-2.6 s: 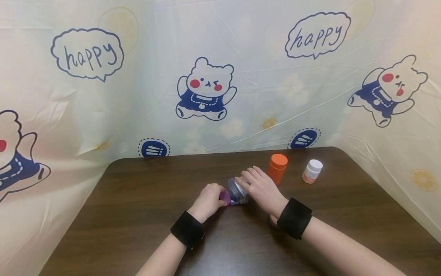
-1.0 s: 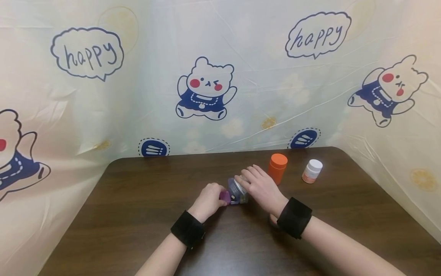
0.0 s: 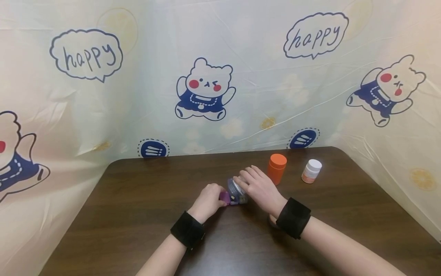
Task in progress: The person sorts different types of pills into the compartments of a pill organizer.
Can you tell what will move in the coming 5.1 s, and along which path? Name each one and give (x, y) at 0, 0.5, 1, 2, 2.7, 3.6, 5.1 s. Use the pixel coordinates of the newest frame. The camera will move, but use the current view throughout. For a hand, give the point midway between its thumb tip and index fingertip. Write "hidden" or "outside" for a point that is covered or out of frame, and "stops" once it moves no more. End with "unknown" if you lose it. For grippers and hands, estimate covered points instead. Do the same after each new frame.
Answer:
gray pill bottle: (242, 186) (242, 188) (243, 186) (242, 187) (242, 188) (243, 185) (246, 209)
right hand: (239, 185) (240, 187) (240, 184) (239, 187) (239, 188) (243, 185) (240, 210)

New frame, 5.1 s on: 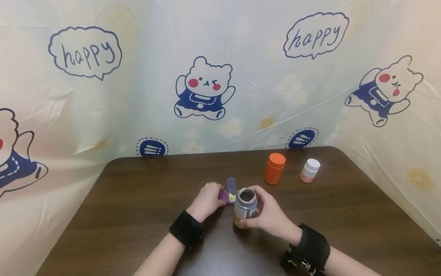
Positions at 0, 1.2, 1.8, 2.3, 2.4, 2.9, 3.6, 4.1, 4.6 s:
gray pill bottle: (245, 208) (240, 245) (240, 244) (240, 243) (240, 243) (240, 244) stops
gray bottle cap with orange inside: (272, 219) (272, 219) (272, 219) (272, 216) (272, 217) (262, 218) (247, 230) (241, 235) (242, 236)
left hand: (223, 199) (223, 198) (244, 241) (243, 246) stops
right hand: (239, 209) (238, 245) (269, 218) (270, 220) (270, 220) (259, 220) (244, 232) (236, 239) (237, 241)

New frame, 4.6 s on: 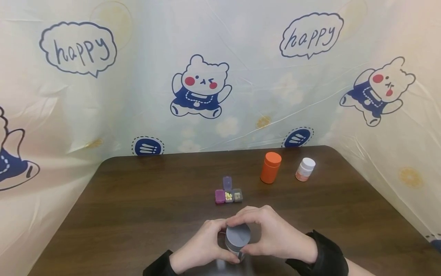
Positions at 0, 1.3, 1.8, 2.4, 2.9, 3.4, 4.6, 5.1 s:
gray pill bottle: (236, 245) (237, 244) (236, 244) (237, 244) (236, 244) (237, 244) (281, 191) (290, 170)
gray bottle cap with orange inside: (238, 235) (238, 233) (239, 233) (239, 233) (238, 233) (238, 234) (286, 176) (294, 158)
left hand: (240, 247) (240, 248) (240, 249) (239, 250) (239, 249) (240, 252) (216, 196) (218, 199)
right hand: (233, 240) (234, 236) (236, 235) (222, 236) (236, 234) (235, 236) (285, 175) (293, 157)

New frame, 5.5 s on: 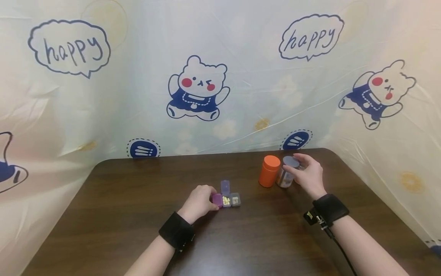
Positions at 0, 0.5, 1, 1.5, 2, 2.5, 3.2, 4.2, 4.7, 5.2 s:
right hand: (289, 161) (294, 155) (244, 168) (224, 178) (223, 178) (221, 200) (222, 215) (221, 215) (224, 212) (219, 207)

